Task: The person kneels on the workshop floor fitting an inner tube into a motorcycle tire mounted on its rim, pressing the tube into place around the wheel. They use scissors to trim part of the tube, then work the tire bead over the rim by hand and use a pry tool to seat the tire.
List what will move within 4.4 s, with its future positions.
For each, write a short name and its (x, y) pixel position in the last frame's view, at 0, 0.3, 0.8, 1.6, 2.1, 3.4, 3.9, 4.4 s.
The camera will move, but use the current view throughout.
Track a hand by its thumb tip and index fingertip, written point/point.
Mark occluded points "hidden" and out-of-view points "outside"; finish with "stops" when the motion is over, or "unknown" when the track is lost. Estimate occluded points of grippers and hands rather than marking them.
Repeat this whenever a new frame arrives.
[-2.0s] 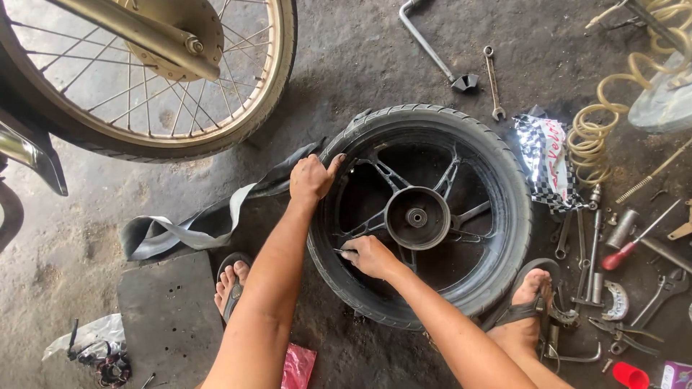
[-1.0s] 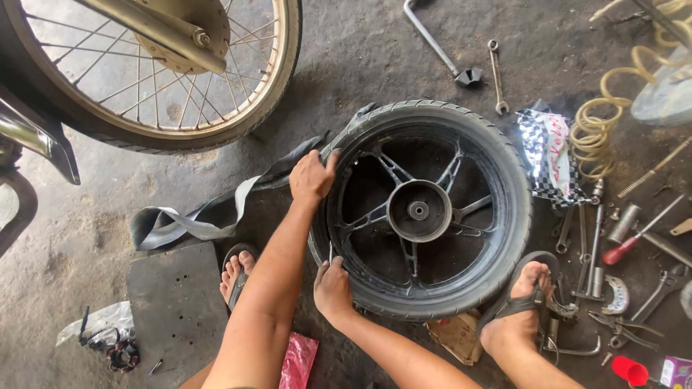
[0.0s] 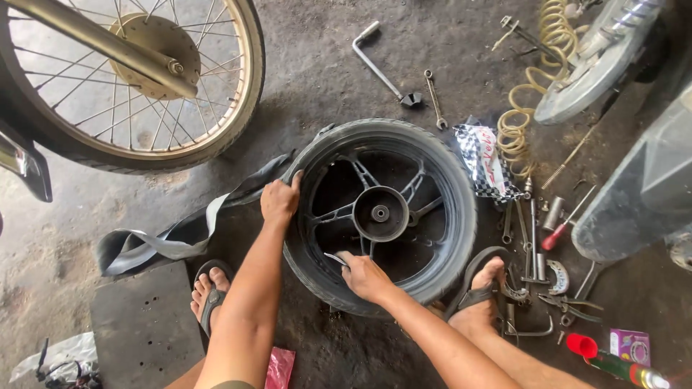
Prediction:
metal tire lever: (337, 259) (325, 248) (317, 256) (308, 264) (316, 262) (345, 268) (354, 275) (350, 283)
left hand: (299, 171)/(283, 190) (308, 161)/(290, 178) (310, 160)/(293, 178) (291, 196)/(281, 212) stops
right hand: (341, 270)/(337, 260) (326, 250)/(326, 249) (317, 251)/(325, 252) (301, 275)/(309, 280) (333, 277)/(332, 268) (345, 273)/(344, 272) (353, 280)/(353, 277) (352, 286)/(361, 294)

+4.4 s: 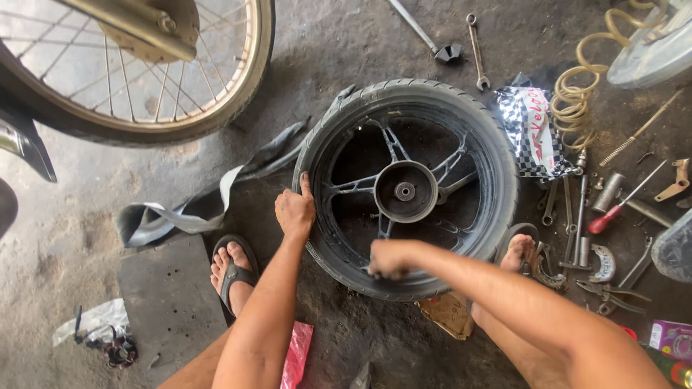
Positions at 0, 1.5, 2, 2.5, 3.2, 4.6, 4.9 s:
metal tire lever: (369, 269) (332, 256) (337, 251) (375, 257) (361, 260) (354, 291) (377, 301)
left hand: (305, 173)/(294, 195) (307, 166)/(293, 187) (309, 165)/(294, 185) (309, 163)/(294, 186) (308, 164)/(294, 184) (367, 255)/(353, 239) (364, 250)/(355, 237)
right hand: (370, 273)/(380, 281) (333, 269)/(340, 269) (348, 265)/(353, 257) (376, 261)/(370, 256) (364, 263)/(374, 273) (351, 300)/(357, 303) (398, 306)/(398, 297)

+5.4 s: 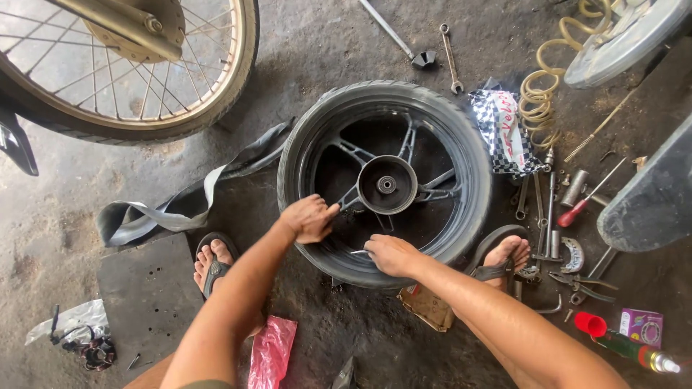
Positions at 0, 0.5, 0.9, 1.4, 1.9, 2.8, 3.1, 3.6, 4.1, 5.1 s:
metal tire lever: (361, 252) (343, 244) (344, 243) (334, 263) (325, 268) (368, 252) (367, 255) (366, 255) (360, 276) (304, 205)
left hand: (331, 229)/(329, 211) (326, 209)/(331, 192) (328, 208)/(333, 191) (329, 211)/(332, 196) (343, 239)/(332, 234) (342, 236)/(328, 234) (342, 236)/(328, 235) (342, 237)/(329, 235) (342, 234)/(328, 233) (300, 179)/(291, 183)
right hand: (369, 254)/(369, 255) (343, 246)/(342, 245) (348, 244)/(358, 252) (331, 274)/(340, 276) (318, 271)/(327, 271) (376, 251)/(368, 249) (370, 260)/(367, 257) (373, 253)/(376, 249) (359, 286)/(368, 290) (295, 214)/(300, 218)

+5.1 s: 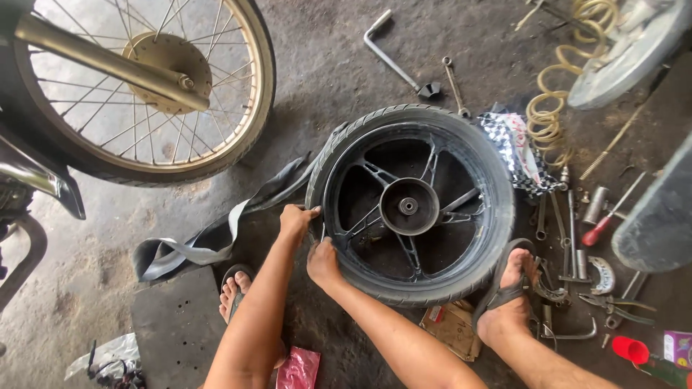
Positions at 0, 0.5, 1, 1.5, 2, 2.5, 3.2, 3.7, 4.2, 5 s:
metal tire lever: (323, 234) (329, 233) (326, 239) (360, 251) (346, 250) (347, 266) (339, 275) (365, 278) (391, 266) (377, 286)
left hand: (319, 210)/(310, 214) (320, 209)/(308, 213) (320, 208)/(301, 209) (320, 206)/(307, 205) (318, 203)/(305, 202) (319, 205)/(308, 202) (364, 243)/(357, 222) (360, 236)/(351, 227) stops
right hand: (314, 244)/(320, 248) (323, 241)/(325, 252) (331, 256)/(340, 249) (364, 254)/(358, 248) (352, 251)/(354, 249) (345, 278)/(352, 281) (327, 294)/(346, 280) (385, 287)/(387, 279) (405, 260)/(402, 261) (374, 287)/(384, 296)

